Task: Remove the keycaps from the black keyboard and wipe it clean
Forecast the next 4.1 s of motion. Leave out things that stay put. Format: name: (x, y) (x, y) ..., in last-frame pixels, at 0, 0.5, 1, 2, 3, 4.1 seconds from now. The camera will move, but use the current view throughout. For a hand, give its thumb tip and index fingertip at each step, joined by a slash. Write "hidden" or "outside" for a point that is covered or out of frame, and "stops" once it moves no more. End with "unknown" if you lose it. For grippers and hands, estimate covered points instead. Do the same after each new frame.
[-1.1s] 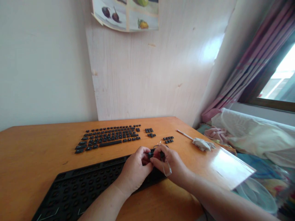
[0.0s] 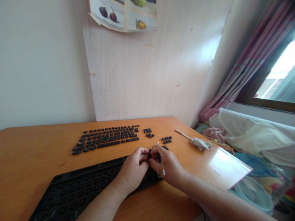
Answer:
wire keycap puller with black handle: (159, 158) (178, 139) (177, 138) (180, 139) (179, 142) (182, 141)
black keycap: (149, 156) (172, 140) stops
right hand: (152, 162)/(152, 158) (174, 141)/(173, 139) (175, 142)/(175, 140) (177, 140)/(177, 142) (175, 143)/(176, 142) (175, 143)/(178, 143)

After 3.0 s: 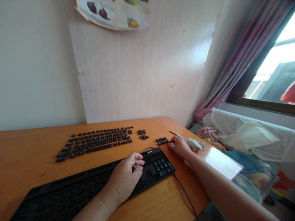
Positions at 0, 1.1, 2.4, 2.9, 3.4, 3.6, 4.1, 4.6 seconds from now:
wire keycap puller with black handle: (173, 143) (176, 143) (164, 157) (162, 159) (166, 157) (167, 158) (165, 154) (157, 160)
black keycap: hidden hidden hidden hidden (156, 165) (156, 164) (152, 158) (145, 163)
left hand: (141, 167)/(143, 161) (141, 167)/(143, 161) (141, 169)/(145, 162) (141, 169)/(145, 162) (141, 169)/(145, 164) (141, 169)/(145, 163) (146, 169)/(146, 160) (144, 168)/(145, 163)
right hand: (170, 145)/(171, 143) (169, 145)/(172, 144) (158, 158)/(160, 162) (157, 161)/(158, 164) (159, 157)/(162, 162) (161, 155)/(164, 161) (156, 154)/(159, 158) (148, 160)/(151, 164)

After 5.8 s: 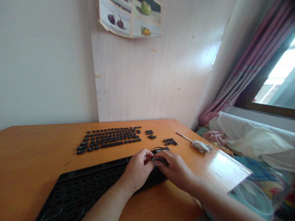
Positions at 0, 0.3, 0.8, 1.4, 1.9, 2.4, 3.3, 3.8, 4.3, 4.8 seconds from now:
wire keycap puller with black handle: (163, 161) (164, 162) (177, 144) (173, 147) (174, 147) (177, 144) (178, 151) (175, 153) (172, 153) (176, 153)
black keycap: (153, 159) (154, 159) (171, 145) (169, 147) stops
right hand: (160, 163)/(154, 160) (159, 163)/(156, 160) (173, 147)/(172, 146) (171, 149)/(169, 147) (171, 149)/(169, 146) (173, 143)/(171, 144) (172, 150)/(174, 154) (168, 154)/(172, 161) (167, 155)/(171, 162) (169, 154)/(173, 161)

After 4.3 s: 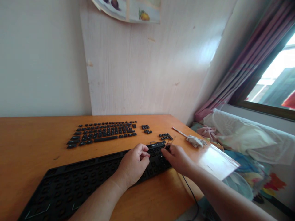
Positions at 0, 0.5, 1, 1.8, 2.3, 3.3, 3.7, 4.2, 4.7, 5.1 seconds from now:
wire keycap puller with black handle: (167, 148) (171, 148) (172, 144) (163, 149) (158, 158) (173, 142) (172, 142) (174, 141) (179, 144) (174, 147)
black keycap: (161, 156) (163, 155) (159, 149) (150, 153) (149, 153) (168, 140) stops
right hand: (162, 150)/(166, 156) (165, 148)/(168, 155) (164, 142)/(166, 149) (156, 148)/(154, 145) (153, 158)/(150, 155) (171, 142)/(168, 142) (170, 142)/(167, 142) (171, 142)/(167, 139) (172, 144)/(175, 146) (167, 148)/(170, 151)

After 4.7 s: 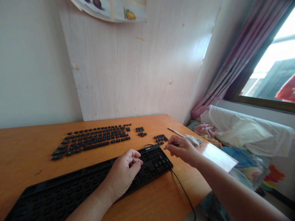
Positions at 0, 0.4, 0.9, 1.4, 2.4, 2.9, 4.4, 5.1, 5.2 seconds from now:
wire keycap puller with black handle: (173, 146) (169, 150) (167, 150) (169, 150) (157, 152) (155, 159) (162, 152) (170, 139) (169, 139)
black keycap: hidden hidden hidden (161, 157) (142, 157) (140, 159) (153, 148) (165, 141) (165, 141)
right hand: (166, 146)/(169, 148) (161, 152)/(164, 154) (161, 152)/(163, 155) (162, 150)/(166, 156) (147, 152)/(150, 158) (146, 157)/(143, 155) (156, 152)/(152, 149) (168, 142)/(166, 143) (168, 142)/(166, 143)

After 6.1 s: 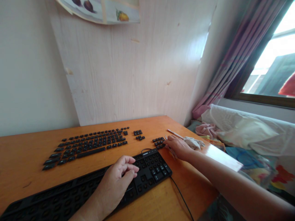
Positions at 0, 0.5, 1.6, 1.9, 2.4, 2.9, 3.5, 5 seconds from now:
wire keycap puller with black handle: (169, 146) (183, 145) (167, 162) (164, 163) (162, 167) (163, 167) (168, 159) (157, 173)
black keycap: hidden hidden hidden (153, 174) (153, 174) (153, 174) (155, 165) (144, 170)
left hand: (135, 170)/(135, 163) (136, 170)/(136, 164) (136, 172)/(138, 165) (136, 172)/(139, 166) (136, 172)/(139, 166) (136, 172)/(140, 167) (138, 174)/(141, 168) (140, 176)/(142, 166)
right hand: (167, 147)/(165, 147) (175, 144)/(173, 142) (156, 163)/(160, 168) (154, 165)/(158, 169) (154, 168)/(157, 174) (155, 166)/(158, 170) (160, 157)/(164, 164) (151, 173)/(147, 170)

